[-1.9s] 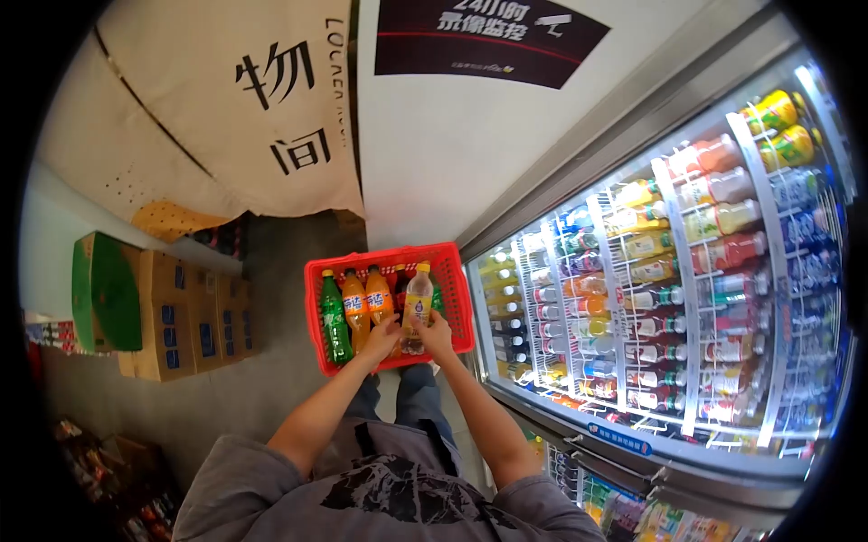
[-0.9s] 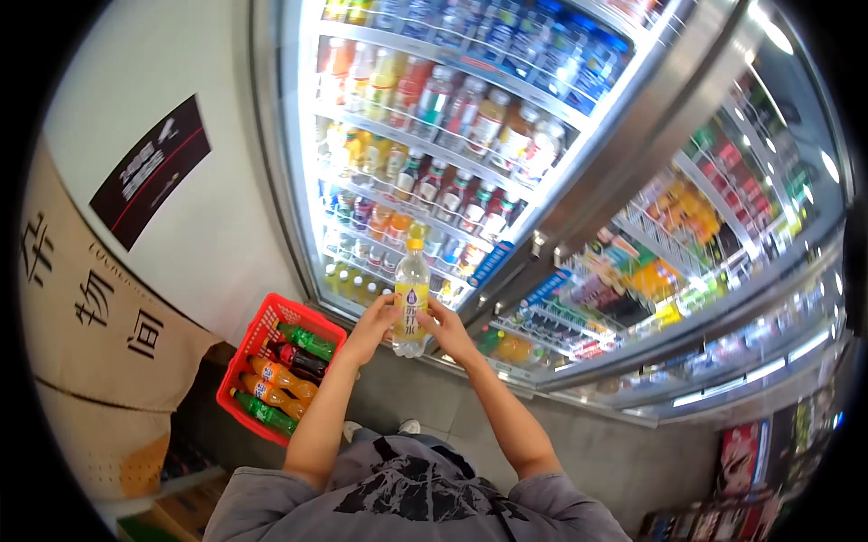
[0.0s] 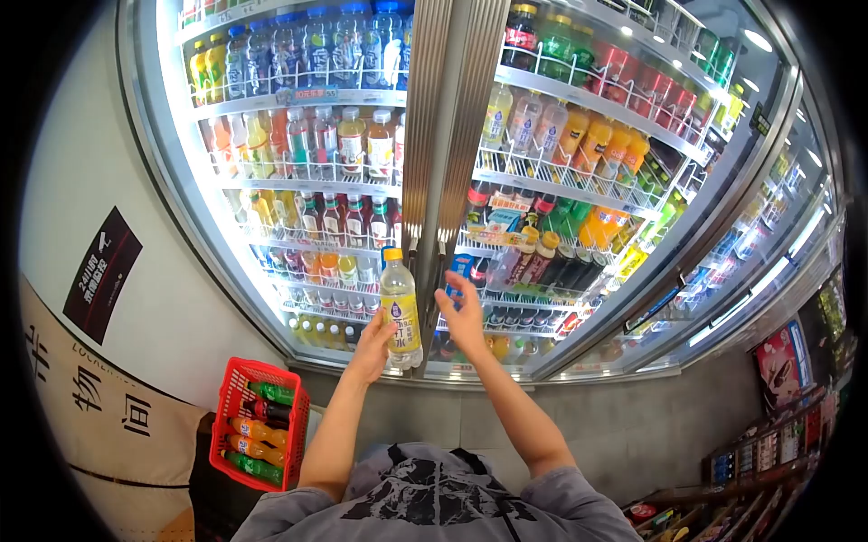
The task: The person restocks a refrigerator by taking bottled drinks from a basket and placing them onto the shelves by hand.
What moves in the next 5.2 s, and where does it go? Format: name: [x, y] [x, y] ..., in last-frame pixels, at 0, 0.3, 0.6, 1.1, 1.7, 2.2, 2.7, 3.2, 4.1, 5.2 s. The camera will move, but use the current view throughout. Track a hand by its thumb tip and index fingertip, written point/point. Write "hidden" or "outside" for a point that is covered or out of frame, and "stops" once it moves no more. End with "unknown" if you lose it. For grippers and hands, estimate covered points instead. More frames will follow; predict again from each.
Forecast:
clear soda water bottle with yellow label: [400, 309] [390, 313] [371, 335] [324, 367] [375, 379] [492, 450] [594, 508] [604, 492] [565, 249] [572, 124]
glass refrigerator door with metal frame: [570, 203] [570, 203] [573, 211] [588, 206] [608, 283] [658, 342] [700, 380] [749, 325] stops
left hand: [395, 325]/[398, 306] [385, 329]/[388, 309] [365, 352]/[373, 330] [318, 386]/[328, 361] [362, 393]/[383, 369] [469, 459]/[492, 432] [575, 516]/[593, 494] [593, 493]/[604, 480] [548, 251]/[555, 245] [559, 137]/[557, 112]
right hand: [437, 295]/[446, 279] [428, 256]/[424, 269] [426, 260]/[427, 277] [430, 269]/[430, 283] [473, 377]/[462, 397] [567, 491]/[541, 495] [654, 530]/[632, 529] [617, 516]/[625, 506] [572, 258]/[582, 241] [565, 148]/[586, 127]

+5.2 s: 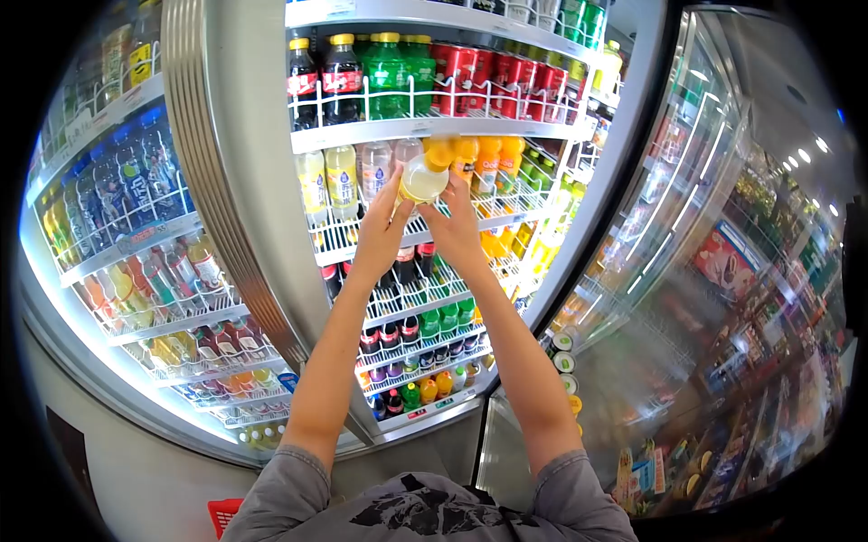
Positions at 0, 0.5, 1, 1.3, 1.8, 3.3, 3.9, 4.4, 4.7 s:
clear soda water bottle with yellow label: [423, 176] [387, 177] [386, 177] [380, 187] stops
left hand: [411, 200]/[401, 166] [380, 191]/[370, 172] [377, 208]/[360, 183] [398, 251]/[391, 228] [440, 353]/[439, 334] [204, 539]/[199, 527] outside outside outside
right hand: [423, 209]/[442, 172] [389, 194]/[402, 171] [392, 209]/[406, 179] [424, 251]/[429, 230] [467, 364]/[460, 349] [201, 519]/[203, 521] outside outside outside

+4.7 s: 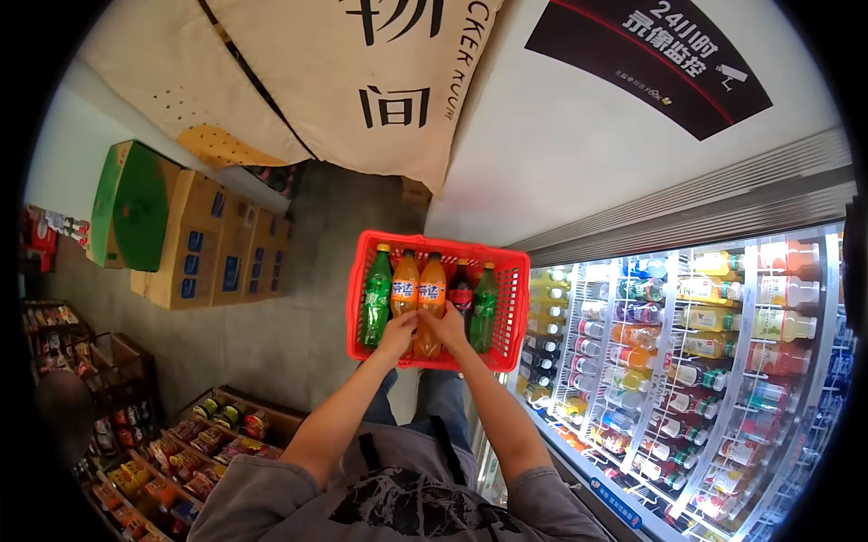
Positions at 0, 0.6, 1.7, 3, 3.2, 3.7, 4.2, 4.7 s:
orange Fanta bottle with black cap: [430, 304] [463, 316] outside outside outside outside outside outside
left hand: [415, 321]/[418, 313] [453, 338]/[456, 306] outside/[592, 541] outside/[603, 536] outside/[599, 540] outside outside outside
right hand: [421, 312]/[438, 301] [451, 327]/[463, 314] outside outside outside outside outside outside

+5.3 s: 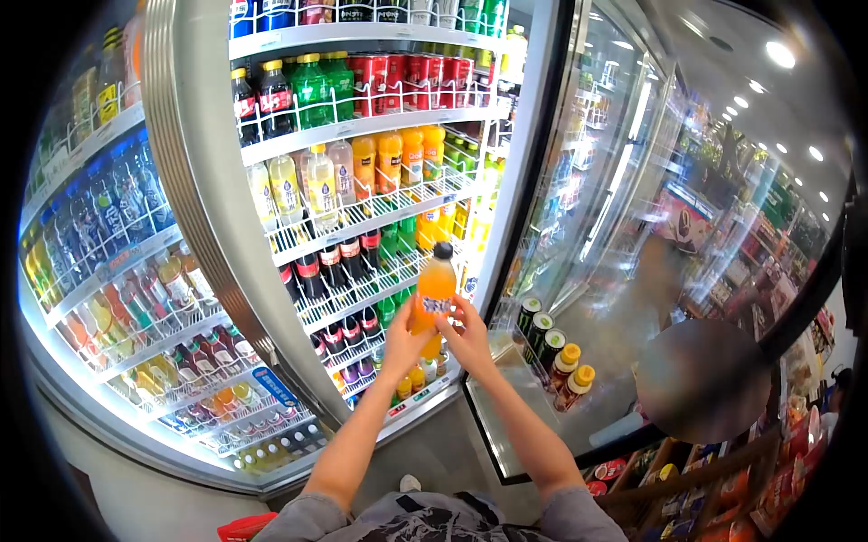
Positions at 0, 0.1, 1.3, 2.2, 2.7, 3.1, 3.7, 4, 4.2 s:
orange Fanta bottle with black cap: [434, 299] [424, 281] [462, 268] [449, 219] [443, 221] [435, 230] stops
left hand: [437, 326]/[417, 294] [425, 306]/[404, 273] [457, 287]/[444, 267] [435, 241]/[434, 222] [432, 252]/[430, 237] [427, 285]/[425, 274] [426, 349]/[427, 337] [399, 432]/[394, 418] [363, 463]/[356, 450]
right hand: [438, 320]/[452, 296] [427, 299]/[441, 275] [452, 276]/[467, 265] [442, 226]/[454, 215] [435, 235]/[449, 220] [437, 292]/[440, 282] [439, 351]/[433, 344] [415, 379]/[403, 380] [383, 404]/[371, 408]

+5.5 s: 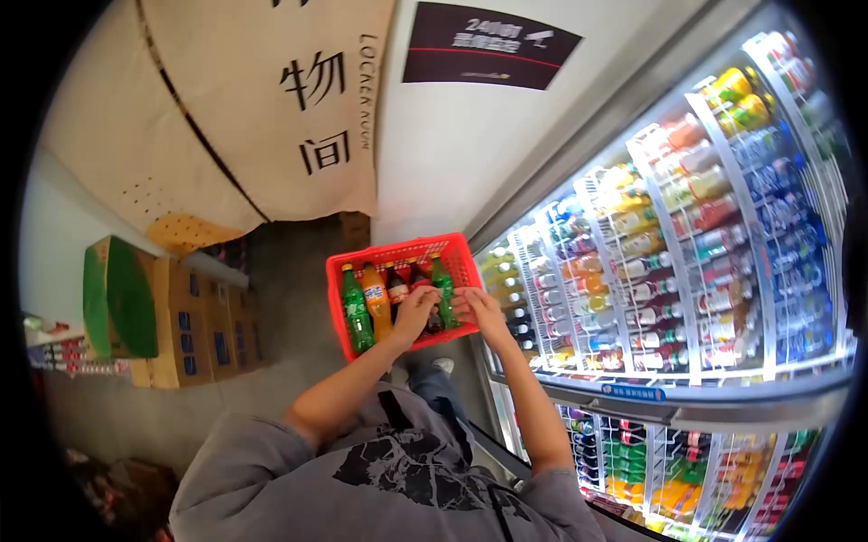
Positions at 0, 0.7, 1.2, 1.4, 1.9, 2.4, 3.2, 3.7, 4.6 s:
orange Fanta bottle with black cap: [377, 301] [378, 304] [400, 283] [443, 271] [617, 359] [621, 423] [589, 421] [586, 462] outside
glass refrigerator door with metal frame: outside outside outside outside outside [695, 500] [705, 496] [661, 528] outside
left hand: [433, 295]/[440, 294] [376, 326]/[372, 315] [405, 305]/[391, 279] [441, 294]/[438, 264] [607, 390]/[622, 355] [612, 458]/[630, 429] [576, 457]/[599, 423] [566, 492]/[591, 470] outside
right hand: [470, 291]/[458, 291] [372, 312]/[386, 301] [392, 295]/[410, 279] [433, 286]/[457, 267] [620, 397]/[636, 383] [665, 429]/[655, 429] [657, 439]/[646, 439] [594, 505]/[584, 504] outside

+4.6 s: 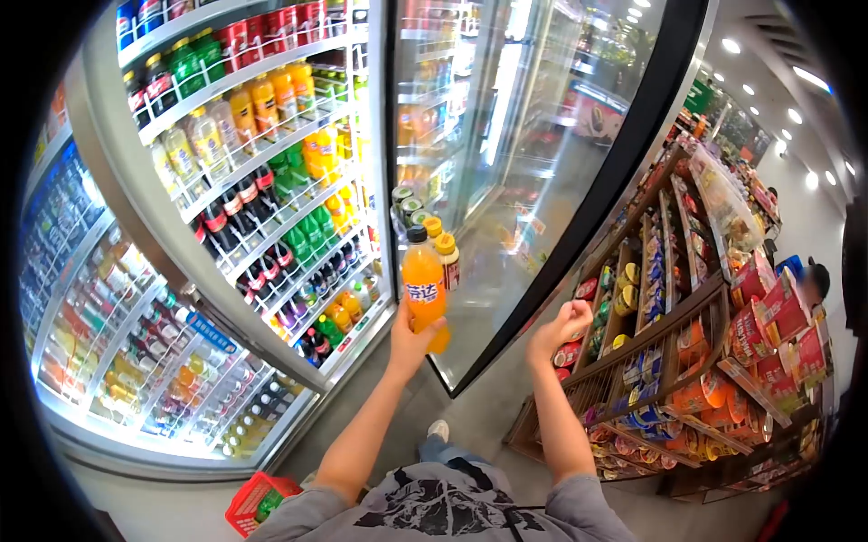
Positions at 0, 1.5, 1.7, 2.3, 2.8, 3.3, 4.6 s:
orange Fanta bottle with black cap: [425, 290] [340, 152] [340, 151] [338, 125] [341, 120] [339, 127] [329, 126]
left hand: [443, 320]/[417, 288] [347, 189]/[339, 176] [350, 185]/[341, 174] [341, 159]/[334, 140] [348, 163]/[338, 145] [345, 162]/[336, 146] [354, 207]/[347, 189]
right hand: [568, 306]/[574, 304] [337, 177]/[360, 161] [339, 176]/[362, 160] [336, 138]/[351, 128] [337, 133]/[350, 123] [336, 142]/[348, 127] [355, 200]/[355, 189]

